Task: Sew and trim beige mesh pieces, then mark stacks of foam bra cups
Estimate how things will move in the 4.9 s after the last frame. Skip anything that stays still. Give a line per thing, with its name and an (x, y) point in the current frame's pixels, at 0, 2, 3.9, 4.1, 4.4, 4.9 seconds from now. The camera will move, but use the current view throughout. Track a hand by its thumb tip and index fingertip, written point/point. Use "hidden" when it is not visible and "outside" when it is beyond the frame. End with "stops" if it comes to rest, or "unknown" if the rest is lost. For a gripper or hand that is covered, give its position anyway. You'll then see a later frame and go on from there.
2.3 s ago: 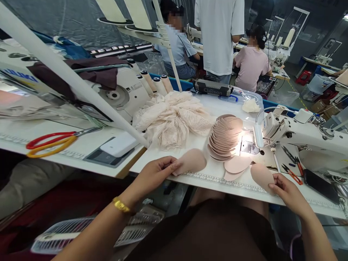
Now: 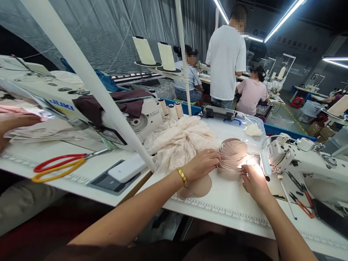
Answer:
stack of beige foam bra cups: (197, 187) hidden hidden (201, 181) stops
right hand: (245, 173)/(241, 169) (283, 208)/(282, 214) (290, 211)/(288, 204) (291, 212)/(286, 201) (273, 214)/(274, 197) (262, 203)/(257, 195)

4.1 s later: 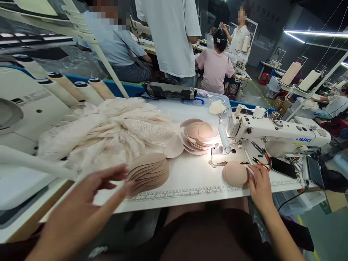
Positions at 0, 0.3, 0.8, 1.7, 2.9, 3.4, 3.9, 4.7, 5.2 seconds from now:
stack of beige foam bra cups: (235, 174) (229, 178) (229, 178) (231, 176) (208, 197) (215, 220) (215, 225) (224, 229) (220, 225)
white marking pen: (248, 157) (248, 157) (248, 157) (248, 157) (248, 157) (248, 157) (248, 157) (238, 192) (243, 189)
right hand: (250, 175)/(247, 167) (235, 181)/(235, 168) (221, 177)/(215, 171) (245, 175)/(242, 169) (224, 196)/(215, 188) (235, 192)/(224, 180) (240, 178)/(236, 172) (247, 194)/(241, 192) (241, 187)/(238, 186)

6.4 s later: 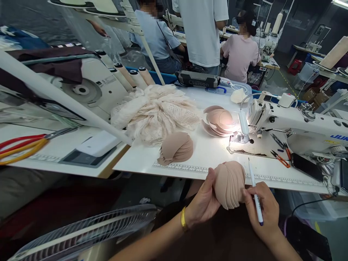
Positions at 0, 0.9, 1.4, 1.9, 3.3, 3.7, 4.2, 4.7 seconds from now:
stack of beige foam bra cups: (229, 185) (238, 207) (224, 189) (219, 188) (221, 191) stops
white marking pen: (256, 192) (257, 177) (276, 175) (264, 169) (266, 171) (266, 171) (264, 173) (263, 173)
left hand: (212, 165)/(231, 163) (225, 187)/(237, 181) (211, 183)/(224, 161) (205, 190)/(217, 163) (207, 193)/(218, 168) stops
right hand: (246, 192)/(246, 196) (267, 184)/(258, 179) (270, 171)/(274, 174) (266, 164)/(259, 172) (267, 168)/(260, 176) (266, 168)/(260, 175) (265, 169)/(258, 176) (264, 170)/(256, 177)

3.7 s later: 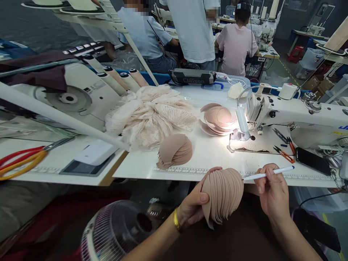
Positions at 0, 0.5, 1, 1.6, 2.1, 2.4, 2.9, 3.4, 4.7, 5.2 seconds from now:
white marking pen: (269, 173) (267, 174) (266, 175) (263, 179) (265, 180) (263, 181) (262, 179) (258, 184) (256, 185) (263, 177)
left hand: (208, 199)/(220, 170) (208, 198)/(220, 172) (208, 199)/(220, 172) (210, 200)/(222, 172) (212, 200)/(223, 172) (213, 199)/(223, 171) (214, 202)/(224, 173) (215, 201)/(224, 171) (220, 201)/(227, 171) (221, 208)/(227, 169)
right hand: (269, 167)/(263, 175) (268, 169)/(261, 176) (266, 171)/(259, 178) (264, 173)/(257, 179) (265, 176)/(257, 181) (263, 177)/(255, 182) (260, 176)/(253, 180) (258, 181)/(249, 184) (253, 184)/(245, 186) (253, 178)/(246, 166)

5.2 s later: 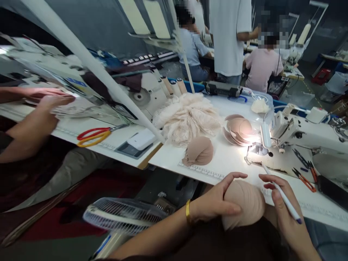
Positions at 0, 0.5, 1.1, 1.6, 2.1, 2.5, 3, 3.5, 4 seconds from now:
stack of beige foam bra cups: (244, 204) (251, 182) (242, 186) (240, 197) (239, 198) (237, 199) (239, 199) stops
white marking pen: (283, 195) (273, 182) (267, 196) (281, 181) (284, 184) (286, 186) (279, 187) (281, 188) (278, 191)
left hand: (241, 214)/(246, 178) (249, 198)/(247, 155) (232, 183)/(241, 166) (230, 201)/(246, 177) (230, 205)/(244, 180) (226, 205)/(241, 178) unknown
right hand: (272, 193)/(267, 180) (251, 184)/(259, 169) (251, 203)/(266, 179) (282, 177)/(274, 181) (283, 179)/(277, 188) (284, 181)/(277, 189) (276, 183)/(270, 189) (277, 187)/(271, 191) (274, 190)/(267, 193)

